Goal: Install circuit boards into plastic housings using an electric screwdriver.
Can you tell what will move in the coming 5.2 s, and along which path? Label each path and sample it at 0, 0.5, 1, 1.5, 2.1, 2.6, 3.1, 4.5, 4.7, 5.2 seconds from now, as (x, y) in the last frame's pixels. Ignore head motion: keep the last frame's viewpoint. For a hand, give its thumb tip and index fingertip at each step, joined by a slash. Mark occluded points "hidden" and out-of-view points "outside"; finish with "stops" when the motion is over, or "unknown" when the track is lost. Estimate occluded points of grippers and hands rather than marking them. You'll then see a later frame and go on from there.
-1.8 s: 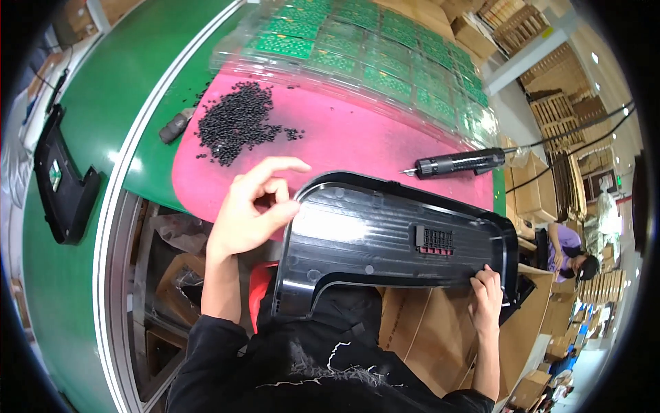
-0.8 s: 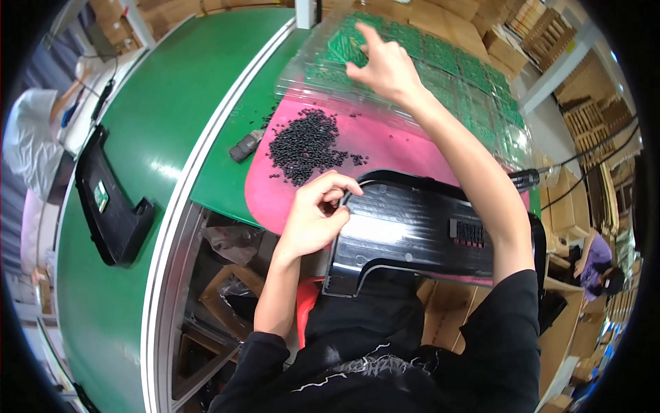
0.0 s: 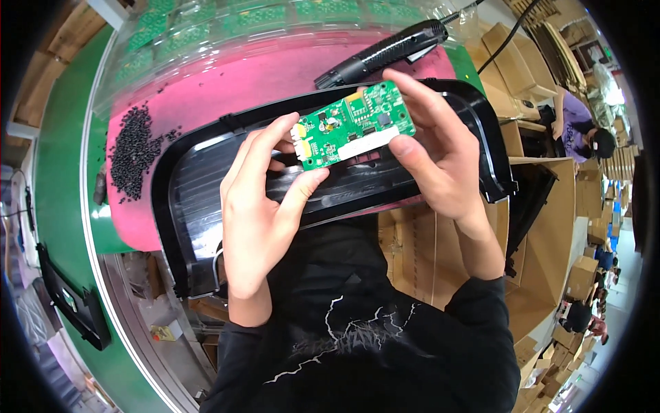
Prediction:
green circuit board: (354, 125) (340, 146) (344, 147) (338, 149) (328, 138) (328, 138) (328, 138) (328, 138) (332, 122) (329, 123)
black electric screwdriver: (384, 54) (384, 54) (384, 54) (384, 54) (379, 48) (353, 12) (411, 76) (434, 76) (446, 44) (410, 32)
left hand: (318, 172)/(292, 117) (311, 179)/(303, 134) (305, 185)/(303, 137) (306, 226)/(291, 190) (137, 188)/(131, 174) (142, 146)/(138, 131) (278, 116)/(289, 99) (278, 108)/(281, 97) (293, 130)/(292, 122) (288, 142)/(291, 133)
right hand: (378, 147)/(386, 75) (376, 163)/(374, 120) (380, 168)/(374, 121) (390, 156)/(387, 95) (425, 27)/(424, 10) outside (598, 75)/outside (592, 165)/(469, 16) (537, 80)/(478, 34) (441, 13)/(403, 16)

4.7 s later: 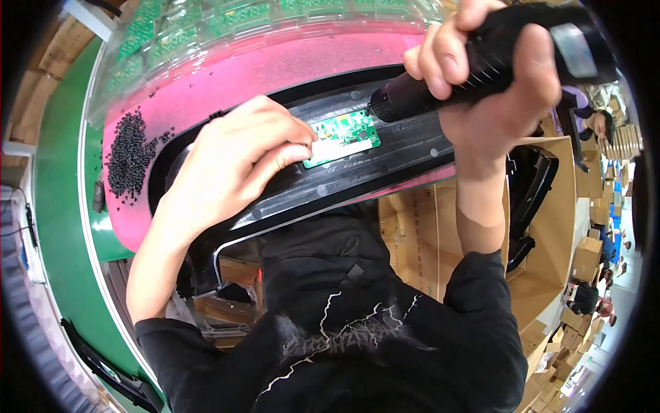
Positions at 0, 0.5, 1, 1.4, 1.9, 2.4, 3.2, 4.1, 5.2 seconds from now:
black electric screwdriver: (485, 62) (431, 37) (444, 44) (431, 131) (387, 68) (340, 61) (328, 70) (408, 163) (334, 91)
left hand: (299, 152)/(298, 142) (293, 161)/(296, 150) (294, 161)/(296, 150) (299, 159)/(304, 150) (279, 141)/(280, 137) (274, 141)/(274, 135) (279, 148)/(277, 135) (301, 184)/(294, 169) (287, 123)/(275, 130)
right hand: (568, 99)/(515, 48) (460, 13)/(415, 15) (469, 14)/(385, 11) (624, 208)/(577, 88) (573, 111)/(407, 13) (512, 78)/(335, 29) (509, 61)/(321, 22) (591, 260)/(525, 110) (489, 180)/(298, 93)

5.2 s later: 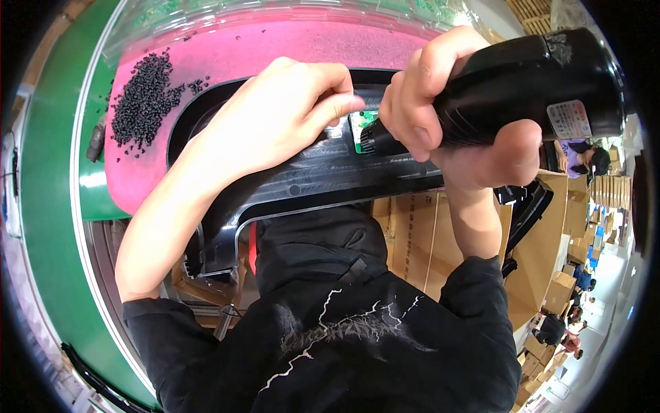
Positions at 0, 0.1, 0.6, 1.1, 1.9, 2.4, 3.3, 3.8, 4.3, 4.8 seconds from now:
black plastic housing: (338, 150) (338, 150) (338, 150) (338, 150) (338, 150) (338, 150) (338, 150) (356, 131) hidden (35, 277)
green circuit board: (369, 129) (369, 129) (369, 129) (369, 129) (369, 129) (369, 129) (369, 129) (367, 130) (271, 167) (116, 251)
black electric screwdriver: (490, 95) (494, 105) (510, 148) (505, 139) (526, 149) (533, 126) (494, 92) (424, 37) stops
black plastic housing: hidden hidden hidden hidden hidden hidden (534, 226) (534, 226) (525, 208) (522, 209)
left hand: (355, 101)/(335, 104) (343, 123)/(332, 112) (357, 143)/(350, 127) (352, 140)/(349, 126) (344, 111)/(352, 104) (336, 111)/(342, 108) (172, 178)/(157, 202) (162, 231)/(185, 204) (45, 286)/(38, 259) (46, 271)/(43, 242)
right hand: (573, 187)/(437, 79) (580, 203)/(442, 80) (603, 258)/(583, 135) (612, 225)/(571, 102) (604, 193)/(548, 109) (586, 135)/(527, 86) (531, 58)/(510, 53) (537, 69)/(545, 67) (520, 205)/(526, 211) (513, 207)/(519, 206)

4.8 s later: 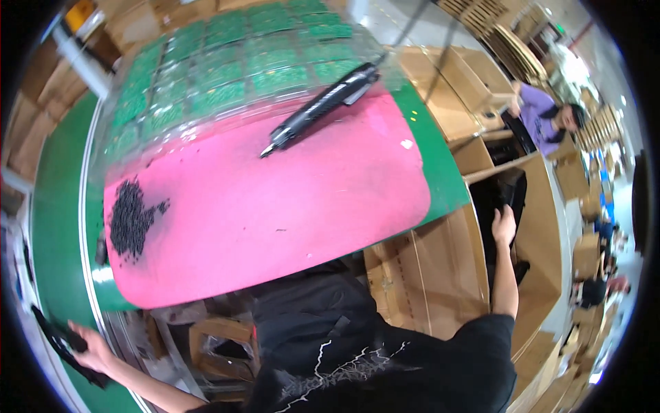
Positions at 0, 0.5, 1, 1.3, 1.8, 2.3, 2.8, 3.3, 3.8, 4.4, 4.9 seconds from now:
black plastic housing: (64, 346) (104, 388) stops
green circuit board: (146, 344) (101, 387) stops
black plastic housing: (510, 206) (441, 181) (287, 210) (281, 211) (274, 214) (253, 209) (297, 164) (283, 215) stops
green circuit board: hidden hidden hidden hidden hidden hidden (144, 195) (288, 315) (317, 255) (294, 202) (295, 202)
left hand: (74, 344)/(68, 322) (170, 246)/(170, 225) (172, 274)/(170, 283) (161, 281)/(167, 289) (152, 278)/(159, 291) (142, 269)/(147, 286) (136, 270)/(144, 288) (271, 320)/(237, 270) (301, 280)/(282, 230) (273, 234)/(260, 196) (274, 234)/(260, 196)
right hand: (500, 209)/(507, 206) (442, 236)/(451, 231) (269, 109)/(277, 98) (346, 35)/(338, 23) (326, 34)/(321, 26) (187, 119)/(190, 91) (134, 263)/(121, 241) (264, 328)/(248, 272) (356, 260)/(350, 212) (332, 209)/(322, 172) (332, 209)/(320, 168)

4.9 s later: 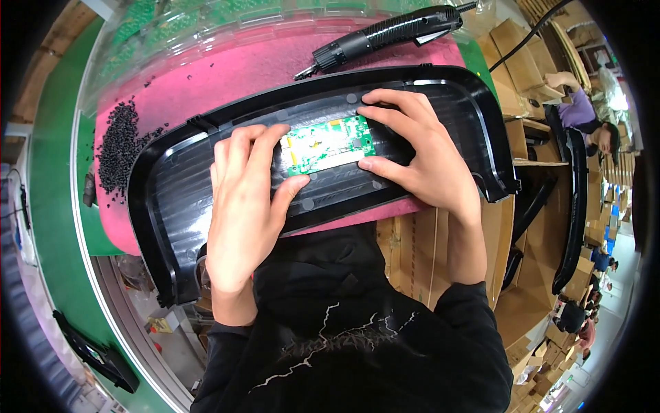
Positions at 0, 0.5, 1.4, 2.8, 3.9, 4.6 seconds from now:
black electric screwdriver: (387, 36) (394, 36) (459, 24) (514, 275) (511, 80) (472, 48)
green circuit board: (327, 145) (328, 145) (326, 145) (322, 160) (325, 147) (327, 145)
left hand: (293, 181)/(282, 131) (309, 180)/(285, 117) (307, 173)/(279, 114) (322, 217)/(319, 212) (283, 170)/(280, 164) (302, 190)/(296, 181)
right hand: (371, 161)/(366, 109) (435, 31)/(440, 3) (548, 8)/outside unknown

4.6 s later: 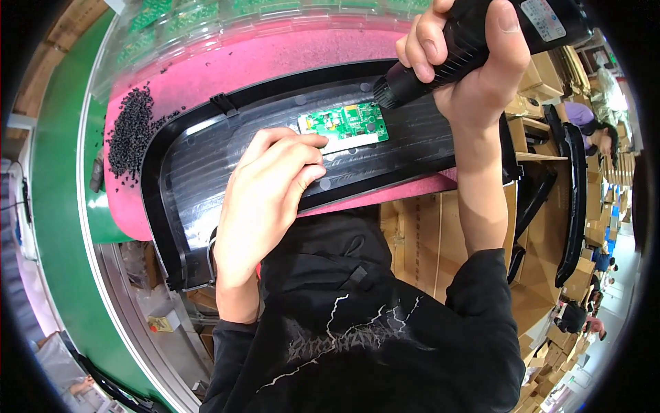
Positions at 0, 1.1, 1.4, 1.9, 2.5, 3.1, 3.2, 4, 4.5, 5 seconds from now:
black electric screwdriver: (474, 41) (466, 43) (451, 41) (451, 57) (479, 158) (472, 163) (461, 145) (425, 62) (388, 24) (390, 41)
green circuit board: (344, 127) (347, 127) (336, 127) (336, 132) (324, 132) stops
left hand: (320, 170)/(315, 160) (318, 168)/(313, 158) (322, 164)/(316, 159) (335, 166)/(325, 157) (307, 162)/(313, 156) (308, 159)/(307, 148) (306, 156)/(305, 147) (300, 150)/(293, 150) (296, 147)/(290, 154) (300, 154)/(298, 148)
right hand: (543, 67)/(494, 34) (510, 10)/(428, 9) (515, 11)/outside (506, 38)/(451, 22) unknown

